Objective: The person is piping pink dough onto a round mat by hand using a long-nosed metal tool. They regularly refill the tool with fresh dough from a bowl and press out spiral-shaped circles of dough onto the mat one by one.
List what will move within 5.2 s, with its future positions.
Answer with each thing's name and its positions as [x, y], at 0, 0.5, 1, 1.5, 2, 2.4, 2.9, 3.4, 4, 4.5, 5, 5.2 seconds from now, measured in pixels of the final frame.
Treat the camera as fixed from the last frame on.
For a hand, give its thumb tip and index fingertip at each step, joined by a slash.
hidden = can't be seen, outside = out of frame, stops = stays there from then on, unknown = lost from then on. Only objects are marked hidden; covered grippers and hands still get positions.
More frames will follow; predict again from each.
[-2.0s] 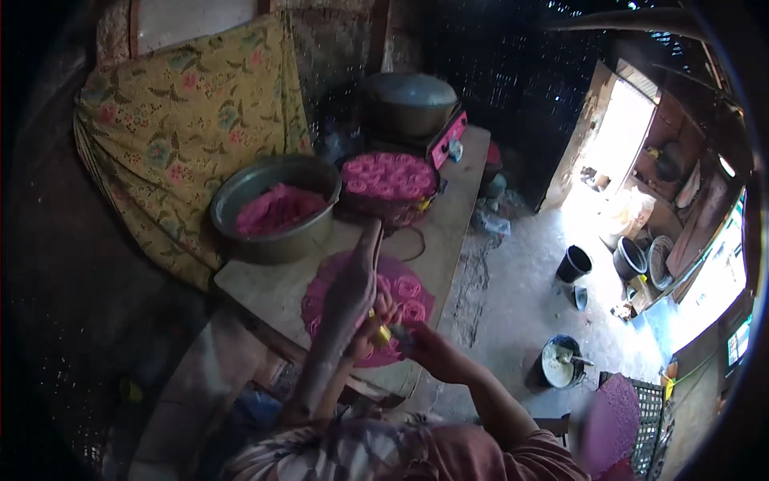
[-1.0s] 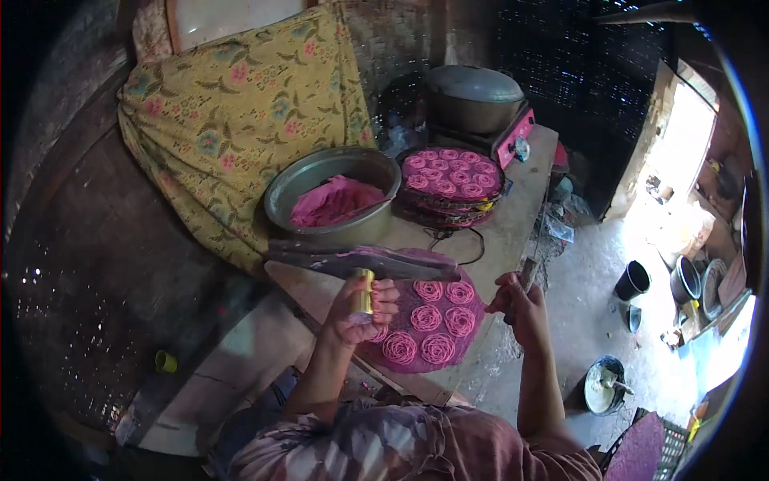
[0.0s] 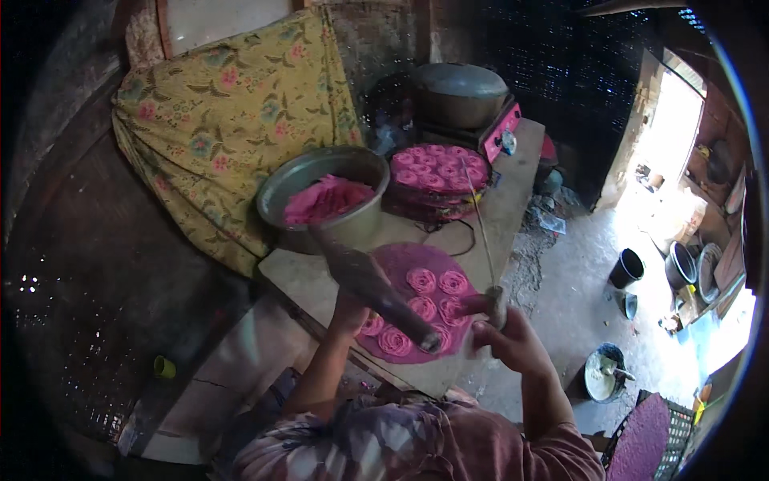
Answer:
wooden dough press with brass cylinder: [363, 291] [286, 269] [301, 268] [300, 270] [305, 268] [313, 253] [317, 250] [304, 261] [305, 261] [307, 260] [308, 248] [311, 249]
wooden plunger with long handle: [364, 277] [261, 263] [273, 246] [274, 248] [280, 244] [300, 234] [306, 227] [285, 238] [286, 237] [289, 236] [297, 226] [302, 227]
thin metal awl with handle: [494, 289] [405, 334] [414, 331] [413, 332] [424, 333] [448, 319] [438, 313] [442, 306] [439, 305] [436, 306] [431, 305] [429, 304]
left hand: [375, 287]/[378, 280] [286, 254]/[286, 268] [304, 252]/[308, 264] [306, 253]/[309, 264] [311, 253]/[315, 264] [321, 254]/[324, 259] [326, 257]/[331, 259] [305, 251]/[317, 258] [306, 252]/[317, 257] [308, 251]/[319, 257] [321, 257]/[326, 257] [322, 260]/[326, 258]
right hand: [472, 328]/[464, 309] [436, 354]/[430, 329] [446, 350]/[433, 332] [445, 351]/[431, 332] [453, 349]/[438, 332] [477, 337]/[445, 321] [479, 326]/[448, 313] [483, 324]/[447, 306] [479, 322]/[444, 303] [472, 323]/[443, 305] stops

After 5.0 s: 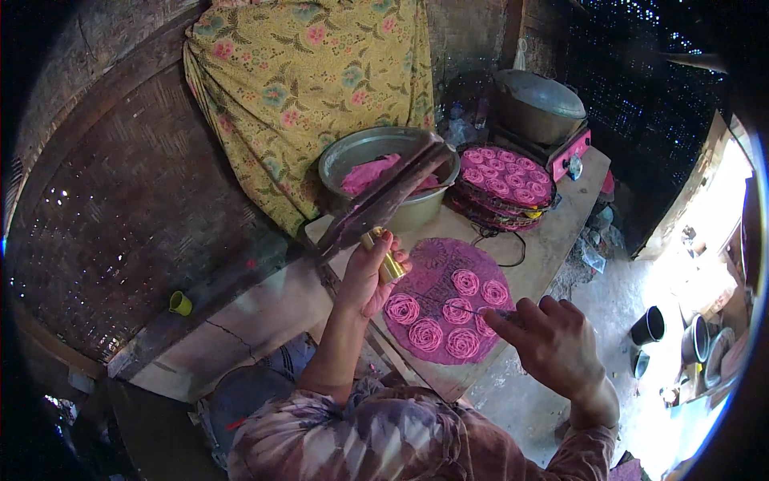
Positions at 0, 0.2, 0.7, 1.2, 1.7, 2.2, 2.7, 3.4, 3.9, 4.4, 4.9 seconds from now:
wooden dough press with brass cylinder: [373, 224] [374, 226] [339, 259] [390, 286] [435, 267] [322, 235] [265, 222] [299, 232] [299, 216] [323, 182] [364, 197]
wooden plunger with long handle: [370, 200] [374, 202] [334, 246] [397, 275] [444, 262] [415, 93] [304, 222] stops
thin metal awl with handle: [493, 314] [491, 312] [534, 275] [527, 233] [527, 233] hidden hidden hidden hidden hidden hidden
dough-covered wooden spatula: [424, 189] [424, 189] [424, 189] [424, 189] [424, 189] [424, 189] [407, 191] [388, 192] [390, 150] [427, 141] [415, 157]
left hand: [383, 236]/[388, 237] [384, 239]/[387, 238] [358, 265]/[355, 262] [419, 289]/[415, 280] [436, 304]/[438, 294] [354, 233]/[348, 220] [292, 217]/[281, 206] [325, 224]/[311, 210] [314, 217]/[303, 208] [340, 189]/[335, 185] [388, 197]/[382, 176]
right hand: [519, 339]/[497, 315] [515, 337]/[491, 314] [526, 279]/[524, 269] [457, 269]/[450, 271] [403, 289]/[364, 260] [535, 93]/[535, 93] [423, 189]/[424, 187] [390, 190]/[388, 186] [433, 144]/[425, 145] [471, 136]/[465, 136] [454, 149]/[446, 141]

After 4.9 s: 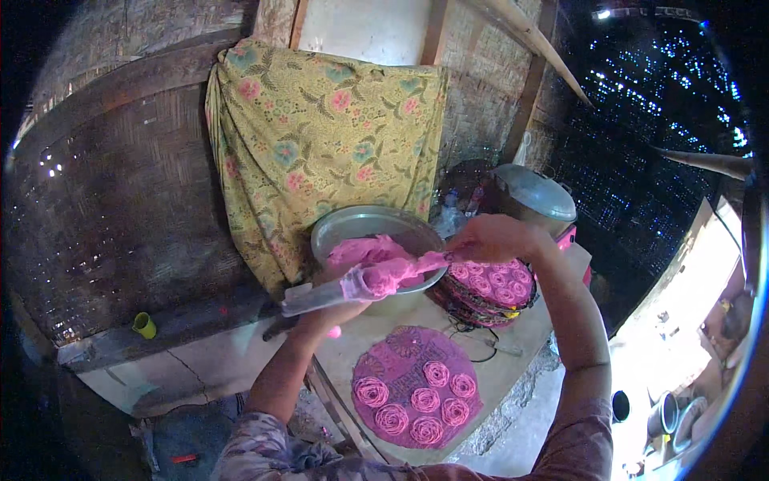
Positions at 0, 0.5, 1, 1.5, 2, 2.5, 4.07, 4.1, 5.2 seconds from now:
wooden dough press with brass cylinder: [357, 286] [337, 286] [332, 276] [327, 284] [335, 287] [282, 281] [205, 339] [207, 335] [398, 387]
wooden plunger with long handle: [327, 329] [327, 329] [327, 329] [327, 329] [327, 329] [327, 329] [327, 329] [327, 329] [424, 351]
dough-covered wooden spatula: [418, 265] [397, 267] [402, 270] [403, 274] [373, 291] [396, 227] [399, 271] stops
left hand: [381, 291]/[378, 269] [360, 294]/[349, 274] [363, 280]/[353, 261] [350, 292]/[340, 275] [342, 286]/[332, 276] [302, 289]/[299, 283] [207, 338]/[206, 332] [209, 333]/[209, 328] [415, 414]/[421, 400]
right hand: [456, 261]/[448, 249] [460, 287]/[443, 266] [460, 284]/[454, 272] [449, 300]/[427, 266] [397, 322]/[386, 300] [414, 249]/[411, 237] [426, 278]/[423, 268] [427, 266]/[423, 252] [439, 401]/[451, 359]

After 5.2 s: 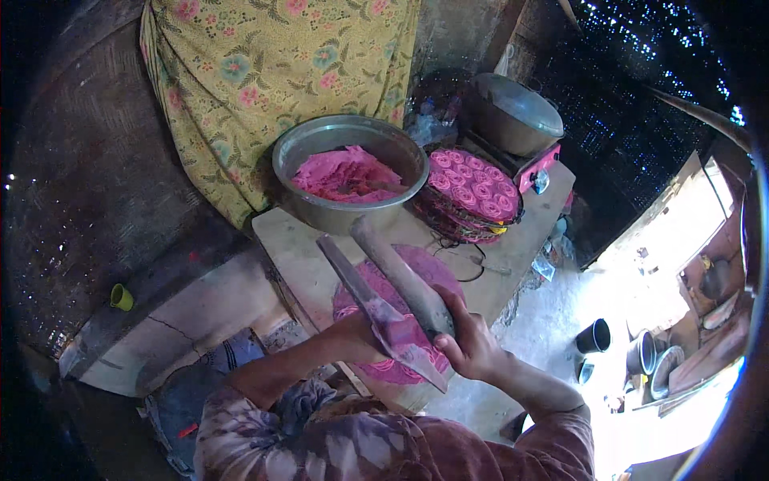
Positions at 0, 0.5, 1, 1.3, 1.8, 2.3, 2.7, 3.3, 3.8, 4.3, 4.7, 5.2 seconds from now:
wooden dough press with brass cylinder: [382, 320] [394, 317] [397, 286] [391, 283] [394, 282] [376, 274] [362, 266] [354, 259] [356, 262] [335, 266] [254, 366] [269, 380]
wooden plunger with long handle: [412, 291] [426, 269] [401, 262] [398, 258] [402, 258] [384, 255] [364, 245] [354, 237] [357, 244] [339, 252] [248, 364] [264, 371]
round purple lace mat: [399, 313] [399, 313] [399, 313] [399, 313] [399, 313] [399, 313] [399, 313] [399, 313] [399, 313] [399, 313] [401, 316] [405, 332]
left hand: [404, 350]/[410, 333] [328, 169]/[397, 165] [327, 230]/[342, 226] [319, 221]/[331, 219] [318, 220]/[333, 217] [309, 212]/[319, 214] [289, 213]/[300, 211] [283, 201]/[290, 199] [286, 213]/[294, 214] [211, 188]/[222, 202] [122, 314]/[146, 346] [132, 299]/[151, 341]
right hand: [431, 340]/[440, 286] [492, 303]/[433, 349] [447, 271]/[444, 297] [451, 268]/[454, 301] [453, 268]/[457, 299] [427, 267]/[424, 297] [403, 248]/[405, 277] [398, 241]/[395, 268] [396, 249]/[402, 274] [437, 235]/[414, 253] [422, 388]/[421, 377] [431, 405]/[422, 394]

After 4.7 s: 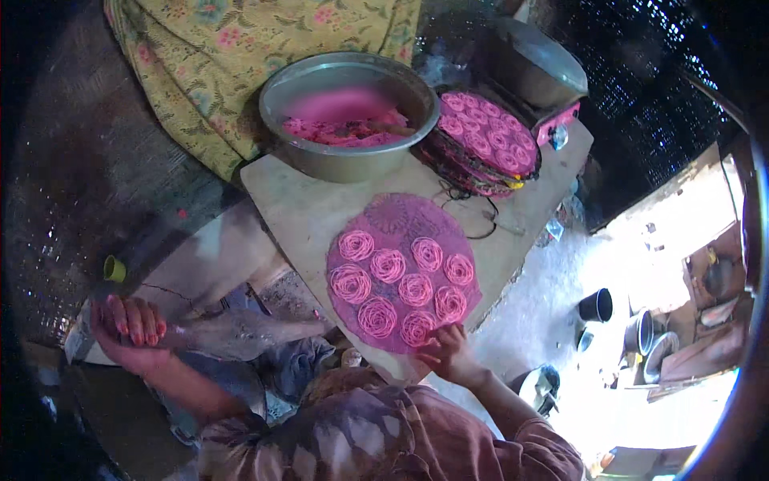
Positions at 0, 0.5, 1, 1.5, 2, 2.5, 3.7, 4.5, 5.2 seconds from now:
wooden dough press with brass cylinder: [234, 343] [251, 359] [267, 349] [248, 364] [254, 372] [397, 312] [414, 321] [370, 297] [354, 301]
wooden plunger with long handle: [234, 333] [249, 329] [272, 319] [253, 332] [265, 340] [427, 282] [428, 299] [380, 274] [370, 271]
round purple lace mat: [404, 274] [408, 295] [418, 277] [420, 272] [405, 282] stops
left hand: [94, 301]/[119, 333] [100, 284]/[122, 328] [123, 256]/[141, 300] [101, 301]/[125, 339] [110, 310]/[137, 352] [323, 184]/[346, 193] [353, 218]/[362, 224] [295, 200]/[306, 199] [274, 204]/[280, 208]
right hand: [423, 357]/[423, 345] [431, 376]/[422, 363] [491, 327]/[489, 322] [344, 236]/[355, 229] [345, 325]/[339, 313] [479, 312]/[449, 349] [472, 319]/[469, 358] [422, 288]/[424, 325] [411, 294]/[425, 328]

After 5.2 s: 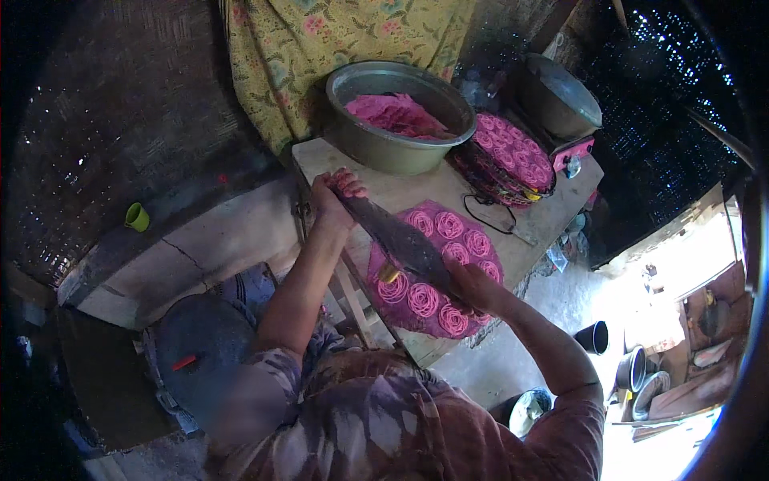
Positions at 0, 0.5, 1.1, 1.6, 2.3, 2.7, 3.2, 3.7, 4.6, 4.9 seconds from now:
wooden dough press with brass cylinder: [395, 265] [399, 261] [344, 276] [411, 253] [260, 144] [111, 304] [144, 390] [189, 401] [179, 317] [179, 291]
wooden plunger with long handle: [407, 245] [408, 246] [355, 252] [422, 275] [413, 137] [118, 310] stops
thin metal awl with handle: [519, 236] [519, 236] [519, 236] [519, 236] [519, 236] [524, 244] [364, 76] [208, 58] stops
dough-covered wooden spatula: [428, 130] [428, 130] [428, 130] [428, 130] [428, 130] [428, 130] [428, 130] [428, 130] [428, 130] [410, 117]
left hand: [330, 173]/[336, 177] [341, 180]/[342, 189] [387, 287]/[393, 249] [420, 309]/[433, 285] [277, 148]/[276, 110] [120, 293]/[118, 280] [163, 382]/[157, 379] [206, 399]/[199, 399] [183, 310]/[172, 310] [188, 292]/[176, 290]
right hand: [450, 257]/[456, 296] [439, 272]/[445, 268] [451, 253]/[454, 263] [357, 366]/[320, 324] [503, 142]/[490, 136] [526, 252]/[524, 240] [412, 73]/[397, 65] [217, 75]/[220, 70] [425, 133]/[425, 131] [435, 116]/[421, 110]

